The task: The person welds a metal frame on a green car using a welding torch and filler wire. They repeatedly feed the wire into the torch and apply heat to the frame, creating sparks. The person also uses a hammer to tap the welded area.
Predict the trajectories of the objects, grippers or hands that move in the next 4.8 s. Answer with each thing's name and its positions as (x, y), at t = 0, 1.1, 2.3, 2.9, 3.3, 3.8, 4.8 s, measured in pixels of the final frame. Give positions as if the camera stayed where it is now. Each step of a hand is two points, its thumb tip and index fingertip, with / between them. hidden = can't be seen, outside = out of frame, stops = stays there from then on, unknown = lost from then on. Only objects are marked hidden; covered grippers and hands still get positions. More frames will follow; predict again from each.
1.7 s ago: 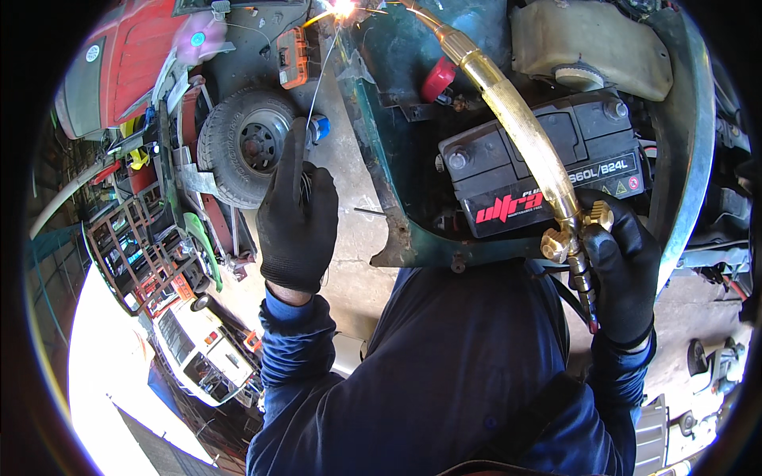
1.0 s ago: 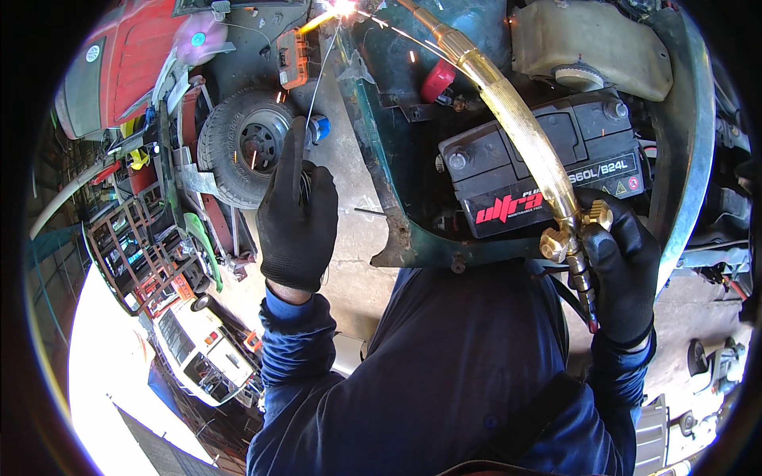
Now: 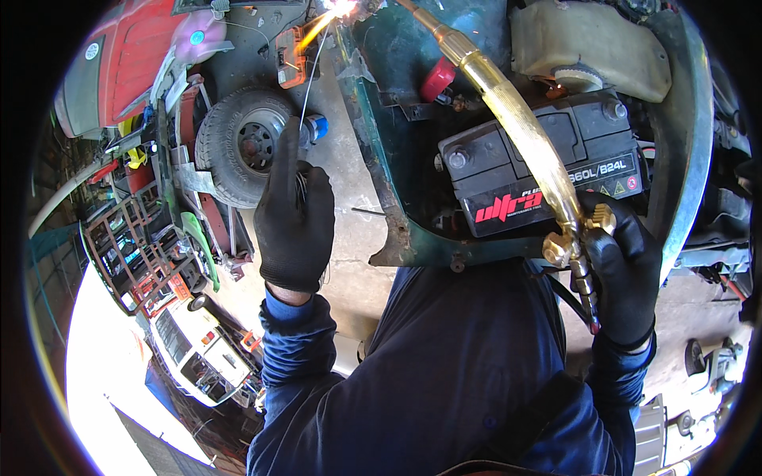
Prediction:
brass welding torch: (529, 137) (655, 101) (561, 74) (560, 69) (559, 68) (566, 69) (569, 73)
thin filler wire bundle: (305, 108) (353, 141) (351, 106) stops
left hand: (313, 171)/(290, 120) (362, 220)/(338, 158) (385, 178)/(352, 131) (384, 168)/(350, 119) stops
right hand: (596, 236)/(587, 201) (695, 341)/(705, 242) (672, 184)/(653, 151) (671, 179)/(650, 148) (673, 178)/(651, 149) (673, 178)/(652, 143) (672, 176)/(651, 141)

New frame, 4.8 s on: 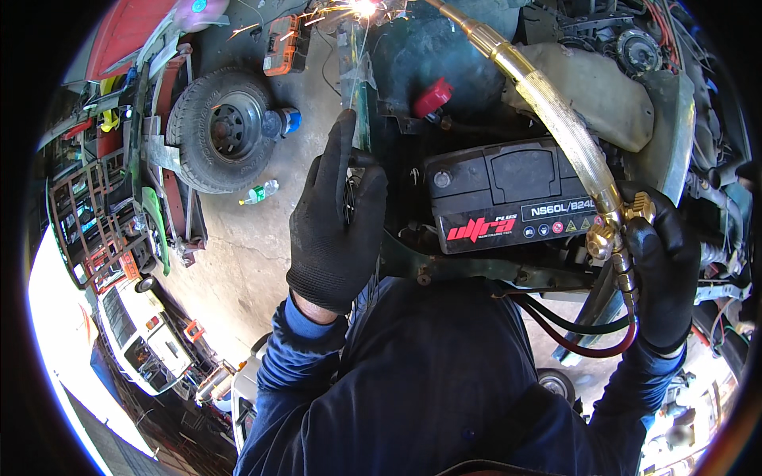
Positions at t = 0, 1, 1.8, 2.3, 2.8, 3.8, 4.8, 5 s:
brass welding torch: (562, 118) (564, 120) (563, 122) (563, 122) (561, 125) (560, 126) (631, 147) (655, 180)
thin filler wire bundle: (351, 102) (351, 101) (350, 101) (350, 101) (348, 101) (348, 101) (351, 128) (357, 118)
left hand: (374, 178)/(343, 122) (373, 176)/(343, 123) (375, 175)/(344, 119) (373, 175)/(342, 122) (373, 175)/(341, 121) (372, 176)/(341, 119) (348, 210)/(336, 148) (350, 200)/(340, 136)
right hand: (639, 221)/(624, 188) (640, 218)/(625, 191) (640, 221)/(625, 194) (639, 224)/(625, 193) (636, 228)/(621, 196) (635, 231)/(620, 196) (655, 349)/(649, 275) (634, 390)/(636, 314)

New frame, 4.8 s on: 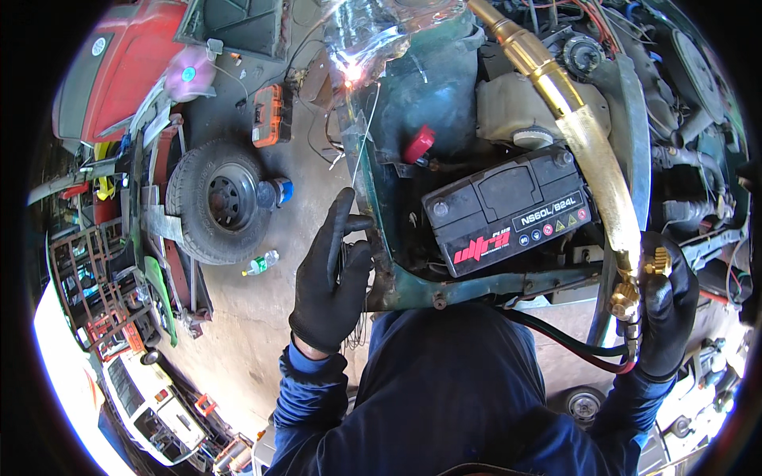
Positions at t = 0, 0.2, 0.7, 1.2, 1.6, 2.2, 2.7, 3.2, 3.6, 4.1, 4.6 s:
brass welding torch: (586, 137) (612, 155) (524, 174) (480, 174) (472, 172) stops
thin filler wire bundle: (355, 177) (359, 168) (359, 118) (362, 102) stops
left hand: (361, 250)/(343, 197) (362, 241)/(346, 186) (355, 186)/(346, 134) (358, 162)/(350, 114) stops
right hand: (660, 286)/(637, 238) (656, 331)/(637, 277) (538, 325)/(532, 290) (495, 287)/(498, 259) (492, 289)/(495, 259) (484, 284)/(496, 255) stops

